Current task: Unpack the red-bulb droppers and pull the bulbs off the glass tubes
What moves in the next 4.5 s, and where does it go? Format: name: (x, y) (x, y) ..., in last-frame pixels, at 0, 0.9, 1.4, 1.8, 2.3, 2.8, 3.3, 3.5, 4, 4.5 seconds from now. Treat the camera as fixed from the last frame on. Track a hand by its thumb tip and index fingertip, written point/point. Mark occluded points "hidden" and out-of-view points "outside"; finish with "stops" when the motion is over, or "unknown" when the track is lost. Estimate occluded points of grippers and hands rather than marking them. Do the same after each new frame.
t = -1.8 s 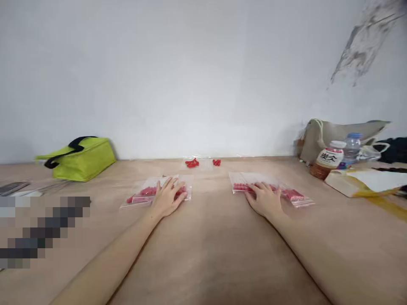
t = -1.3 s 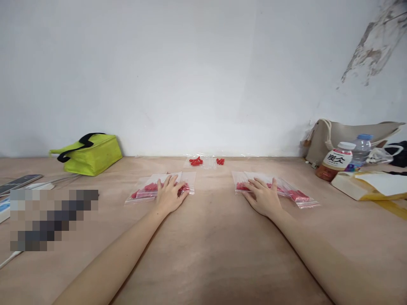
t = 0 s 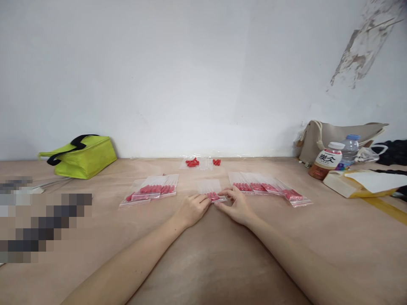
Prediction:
clear zip bag of droppers: (209, 191) (208, 191) (207, 190) (207, 190) (206, 194) (207, 196) (206, 199) stops
left hand: (209, 204)/(211, 205) (211, 202)/(208, 206) (213, 200)/(214, 204) (210, 198)/(211, 202) (208, 199)/(208, 202) (201, 197)/(200, 185) (204, 202)/(197, 196) (204, 202)/(197, 195) (205, 205)/(206, 193) (205, 205)/(205, 194)
right hand: (218, 202)/(218, 195) (215, 201)/(213, 203) (216, 200)/(216, 203) (215, 203)/(214, 205) (219, 201)/(217, 204) (224, 198)/(219, 192) (219, 207)/(215, 199) (217, 208)/(218, 199) (220, 206)/(220, 197) (221, 206)/(223, 195)

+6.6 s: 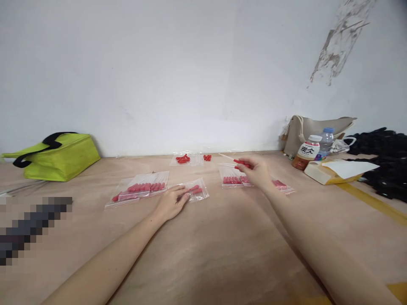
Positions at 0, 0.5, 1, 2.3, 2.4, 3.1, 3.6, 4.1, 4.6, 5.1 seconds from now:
clear zip bag of droppers: (194, 191) (194, 191) (195, 192) (194, 201) (192, 201) (187, 194) (187, 194) (191, 199) (197, 209) (156, 173)
bunch of red-bulb droppers: (237, 160) (213, 182) (211, 185) stops
bunch of red-bulb droppers: hidden hidden hidden (208, 197) (211, 189) (216, 185) stops
left hand: (189, 194)/(190, 190) (190, 196)/(192, 190) (191, 197)/(192, 187) (188, 207)/(190, 195) (186, 206)/(187, 195) (179, 196)/(177, 192) (181, 199)/(179, 196) (187, 208)/(191, 196) (191, 207)/(193, 192) (148, 175)/(141, 165)
right hand: (239, 165)/(234, 162) (215, 193)/(210, 188) (219, 186)/(218, 187) (210, 201)/(208, 197) (219, 190)/(217, 186) (217, 185)/(210, 182) (222, 181)/(217, 176) (217, 187)/(216, 189) (206, 202)/(208, 202) (211, 196)/(209, 189)

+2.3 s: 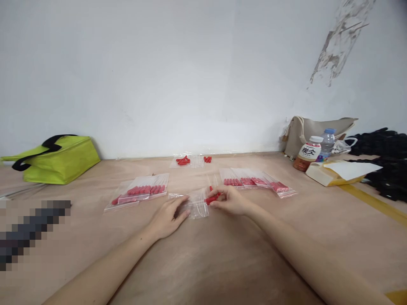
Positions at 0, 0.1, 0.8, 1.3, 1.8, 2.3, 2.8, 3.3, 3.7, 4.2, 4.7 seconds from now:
clear zip bag of droppers: (194, 205) (193, 205) (187, 198) (187, 198) (192, 203) (197, 213) (156, 176) (150, 184) stops
clear zip bag of droppers: (158, 185) (158, 185) (158, 185) (158, 185) (158, 185) (158, 185) (158, 185) (159, 190) (173, 193) (186, 205) (190, 204)
bunch of red-bulb droppers: (209, 201) (212, 192) (217, 188) stops
left hand: (188, 211)/(190, 198) (187, 210)/(188, 198) (179, 199)/(177, 195) (181, 202)/(180, 198) (188, 212)/(192, 199) (192, 210)/(193, 195) (148, 178)/(141, 167) (162, 196)/(165, 191) (182, 197)/(183, 199) (186, 217)/(187, 218) (198, 217)/(196, 222)
right hand: (211, 204)/(208, 200) (220, 193)/(217, 189) (218, 187)/(210, 185) (223, 183)/(218, 179) (218, 189)/(217, 192) (206, 205)/(208, 205) (212, 199)/(209, 191) (210, 206)/(206, 201) (213, 207)/(209, 204) (211, 212)/(206, 208) (206, 216)/(199, 217)

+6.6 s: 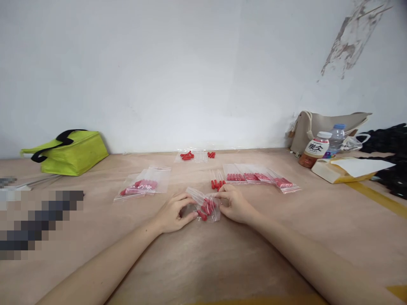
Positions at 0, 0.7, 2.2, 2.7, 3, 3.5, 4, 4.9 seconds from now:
clear zip bag of droppers: (202, 206) (201, 209) (201, 211) (198, 211) (198, 211) (198, 211) (198, 211) (199, 215)
bunch of red-bulb droppers: hidden hidden (224, 194) (218, 169) (203, 178) (207, 183) stops
left hand: (196, 213)/(200, 205) (197, 210)/(200, 203) (197, 211)/(200, 202) (195, 182)/(197, 181) (196, 167)/(200, 174) (200, 170)/(203, 176) (189, 191)/(187, 191) (195, 225)/(201, 203)
right hand: (221, 204)/(212, 202) (207, 218)/(204, 210) (233, 192)/(227, 189) (221, 172)/(218, 168) (205, 183)/(201, 179) (226, 179)/(223, 180) (229, 194)/(225, 194) (211, 222)/(212, 216)

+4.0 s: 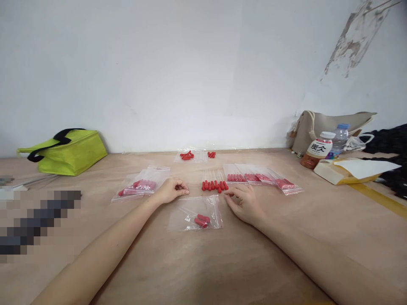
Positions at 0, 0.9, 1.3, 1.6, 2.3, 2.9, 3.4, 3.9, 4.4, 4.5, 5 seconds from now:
clear zip bag of droppers: (197, 213) (198, 217) (197, 219) (198, 218) (194, 214) (193, 212) (188, 215) (172, 187) (155, 179) (156, 179) (162, 177)
bunch of red-bulb droppers: (199, 219) (199, 219) (200, 221) (202, 219) (235, 184) (220, 184) stops
left hand: (188, 192)/(187, 192) (194, 227)/(200, 205) (194, 222)/(198, 201) (194, 217)/(196, 199) (186, 217)/(191, 199) (196, 222)/(201, 204) (195, 202)/(190, 197) (173, 180)/(171, 172) (147, 175)/(146, 171) (145, 175)/(143, 172) (134, 171)/(131, 175)
right hand: (230, 196)/(225, 196) (211, 224)/(211, 218) (203, 231)/(196, 211) (205, 228)/(197, 217) (243, 182)/(240, 180) (223, 182)/(219, 181) (216, 195)/(219, 195) (219, 183)/(219, 185) (220, 185)/(223, 187) (219, 185)/(223, 187) (222, 188)/(223, 189)

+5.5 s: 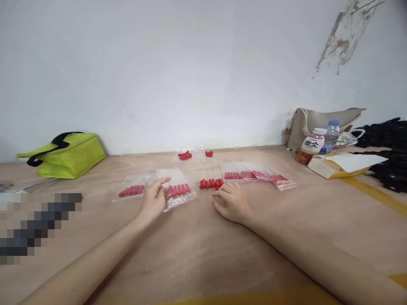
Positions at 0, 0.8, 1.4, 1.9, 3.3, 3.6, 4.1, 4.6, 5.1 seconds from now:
clear zip bag of droppers: (163, 175) (167, 180) (159, 183) stops
clear zip bag of droppers: (176, 191) (208, 210) (199, 215) (195, 218) (190, 222) (191, 224) (183, 223) (210, 219) (207, 216)
left hand: (164, 187)/(170, 180) (163, 193)/(171, 186) (205, 220)/(211, 200) (205, 208)/(216, 199) (205, 209)/(209, 214) (207, 214)/(206, 222) (198, 199)/(197, 204) (197, 198)/(192, 201) (198, 196)/(190, 199)
right hand: (215, 201)/(214, 197) (229, 202)/(224, 209) (218, 204)/(219, 203) (210, 212)/(213, 218) (216, 209)/(210, 215) (217, 210)/(213, 220) (216, 206)/(213, 203) (214, 211)/(215, 202) (212, 229)/(212, 211)

